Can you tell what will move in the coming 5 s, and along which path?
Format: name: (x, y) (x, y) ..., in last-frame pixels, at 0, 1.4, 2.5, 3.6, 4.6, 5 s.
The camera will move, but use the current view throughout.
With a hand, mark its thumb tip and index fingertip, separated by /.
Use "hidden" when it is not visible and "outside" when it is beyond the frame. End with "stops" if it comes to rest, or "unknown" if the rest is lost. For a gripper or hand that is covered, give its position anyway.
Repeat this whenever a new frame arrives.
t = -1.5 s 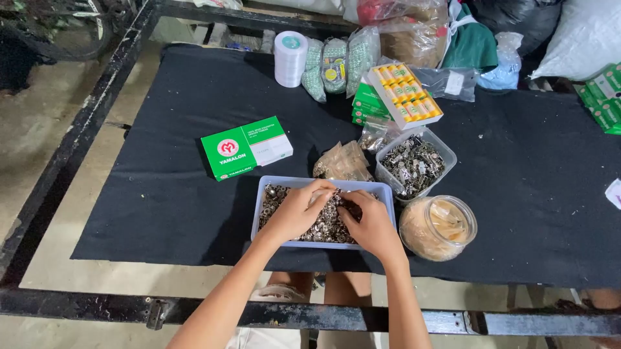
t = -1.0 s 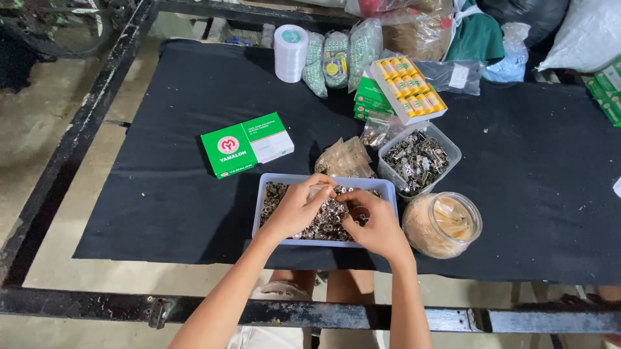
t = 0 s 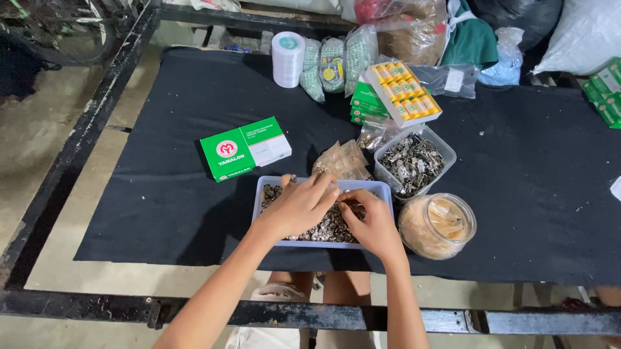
small clear plastic bag: (318, 181) (312, 181) (312, 190) (311, 190) (317, 194) (315, 195)
small silver snap fastener: hidden hidden (328, 197) (331, 199) (341, 190) hidden
left hand: (337, 190)/(337, 187) (326, 181)/(328, 181) (328, 204)/(331, 188) (327, 199)/(332, 188) (333, 203)/(334, 188) (332, 205)/(333, 188)
right hand: (342, 202)/(337, 198) (318, 228)/(314, 211) (337, 198)/(329, 196) (330, 213)/(329, 196) (341, 196)/(341, 184) (337, 199)/(336, 192)

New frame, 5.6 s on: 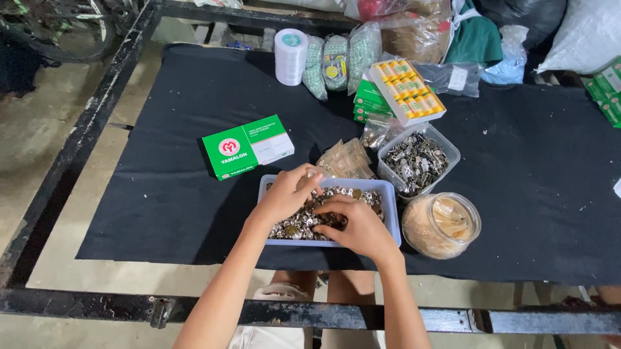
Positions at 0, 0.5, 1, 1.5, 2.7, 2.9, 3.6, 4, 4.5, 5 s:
small clear plastic bag: (310, 178) (316, 185) (319, 204) (321, 209) (320, 200) (329, 214) (319, 192) (322, 196) (323, 197) (315, 187)
left hand: (319, 176)/(324, 177) (325, 188)/(327, 187) (328, 237)/(336, 212) (336, 232)/(345, 213) (338, 225)/(337, 205) (337, 238)/(343, 216) (334, 199)/(335, 191) (342, 205)/(344, 187) (337, 204)/(339, 194) (329, 196)/(328, 187)
right hand: (318, 226)/(313, 212) (328, 213)/(321, 206) (348, 202)/(344, 193) (352, 201)/(346, 194) (346, 198)/(343, 189) (351, 193)/(348, 186) (344, 199)/(341, 191) (350, 197)/(349, 187) (345, 200)/(353, 190) (352, 195)/(347, 189)

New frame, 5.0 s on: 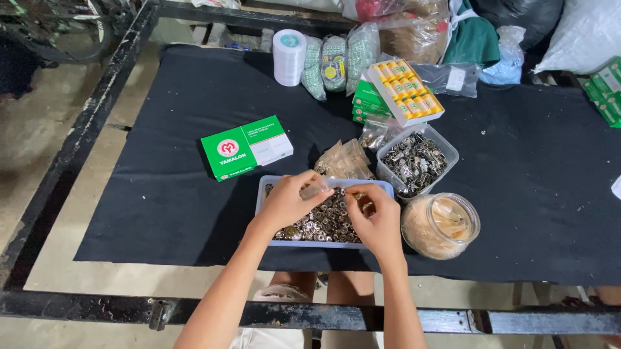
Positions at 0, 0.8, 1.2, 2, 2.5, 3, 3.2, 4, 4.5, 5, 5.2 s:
small clear plastic bag: (314, 188) (318, 193) (319, 201) (315, 194) (313, 190) (317, 203) (316, 203) (316, 203) (330, 195) (326, 192) (316, 194)
small silver snap fastener: hidden hidden hidden hidden (335, 190) (328, 204) (327, 205) hidden hidden hidden hidden
left hand: (328, 196)/(327, 188) (328, 199)/(329, 183) (324, 211)/(331, 197) (317, 201)/(329, 183) (331, 197)/(333, 186) (332, 213)/(329, 201) (332, 213)/(328, 200) (333, 218)/(330, 203) (338, 208)/(337, 192) (330, 205)/(338, 176) (325, 206)/(328, 186)
right hand: (351, 196)/(346, 189) (333, 209)/(332, 195) (337, 207)/(334, 198) (334, 206)/(331, 197) (343, 196)/(342, 192) (335, 205)/(329, 199) (333, 206)/(327, 201) (332, 208)/(325, 200) (360, 190)/(354, 186) (348, 197)/(345, 184) (337, 220)/(334, 208)

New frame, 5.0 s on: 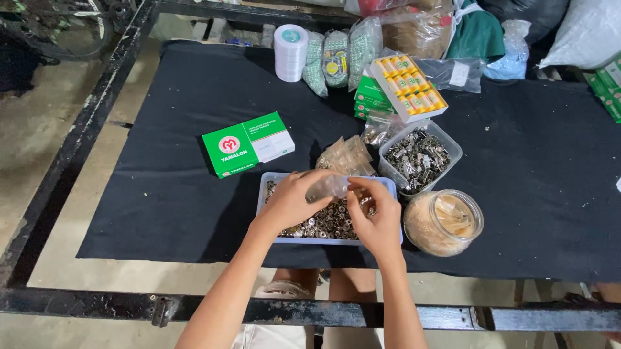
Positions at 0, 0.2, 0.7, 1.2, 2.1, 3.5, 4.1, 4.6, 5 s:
small clear plastic bag: (328, 188) (318, 190) (324, 203) (326, 203) (319, 190) (325, 200) (319, 206) (323, 204) (321, 197)
left hand: (332, 202)/(340, 172) (327, 202)/(330, 182) (327, 221)/(338, 197) (329, 219)/(342, 195) (333, 201)/(338, 181) (340, 217)/(346, 183) (329, 223)/(337, 203) (335, 219)/(340, 203) (339, 209)/(348, 189)
right hand: (351, 193)/(347, 180) (339, 216)/(336, 205) (347, 205)/(341, 195) (354, 203)/(347, 193) (341, 201)/(338, 193) (344, 204)/(337, 199) (344, 228)/(342, 219) (339, 211)/(335, 204) (342, 211)/(340, 200)

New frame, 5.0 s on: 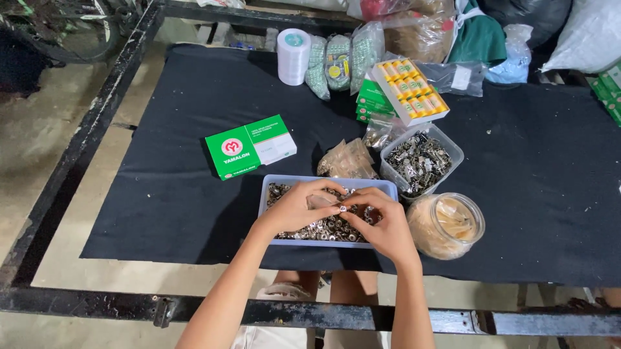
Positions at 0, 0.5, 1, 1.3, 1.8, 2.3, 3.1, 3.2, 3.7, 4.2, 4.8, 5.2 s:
small clear plastic bag: (322, 200) (326, 199) (325, 217) (326, 211) (325, 200) (323, 205) (337, 195) (340, 195) (315, 173) (325, 199) (324, 193) (326, 192)
left hand: (341, 212)/(350, 192) (344, 207)/(349, 192) (340, 230)/(340, 216) (342, 217)/(346, 211) (343, 207)/(347, 196) (341, 224)/(344, 198) (336, 204)/(336, 189) (335, 206)/(340, 190) (326, 181)/(317, 166) (328, 209)/(328, 198) (333, 201)/(329, 185) (344, 206)/(342, 175)
right hand: (344, 213)/(341, 203) (352, 203)/(349, 201) (349, 205)/(349, 204) (354, 208)/(348, 198) (349, 210)/(345, 202) (337, 211)/(331, 204) (357, 198)/(359, 184) (364, 197)/(366, 183) (340, 214)/(340, 205) (355, 201)/(354, 197) (349, 203)/(344, 197) (354, 201)/(351, 194)

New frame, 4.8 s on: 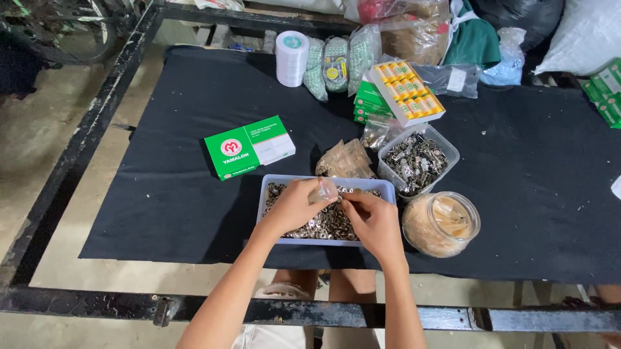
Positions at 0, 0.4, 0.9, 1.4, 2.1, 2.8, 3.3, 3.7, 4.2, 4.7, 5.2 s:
small clear plastic bag: (323, 192) (325, 191) (329, 203) (329, 202) (320, 190) (319, 197) (322, 198) (322, 196) (325, 201) (324, 205) (315, 186)
left hand: (332, 200)/(328, 184) (342, 205)/(341, 174) (347, 218)/(334, 189) (344, 218)/(330, 191) (320, 199)/(318, 191) (327, 206)/(326, 205) (329, 208)/(328, 205) (328, 208)/(335, 193) (340, 210)/(337, 197) (327, 214)/(337, 193) (326, 193)/(325, 183)
right hand: (347, 202)/(343, 196) (353, 199)/(349, 192) (348, 201)/(338, 193) (350, 203)/(341, 194) (337, 206)/(338, 193) (335, 211)/(333, 200) (342, 206)/(341, 202) (343, 202)/(340, 195) (343, 204)/(343, 199) (331, 211)/(329, 201) (330, 217)/(332, 207)

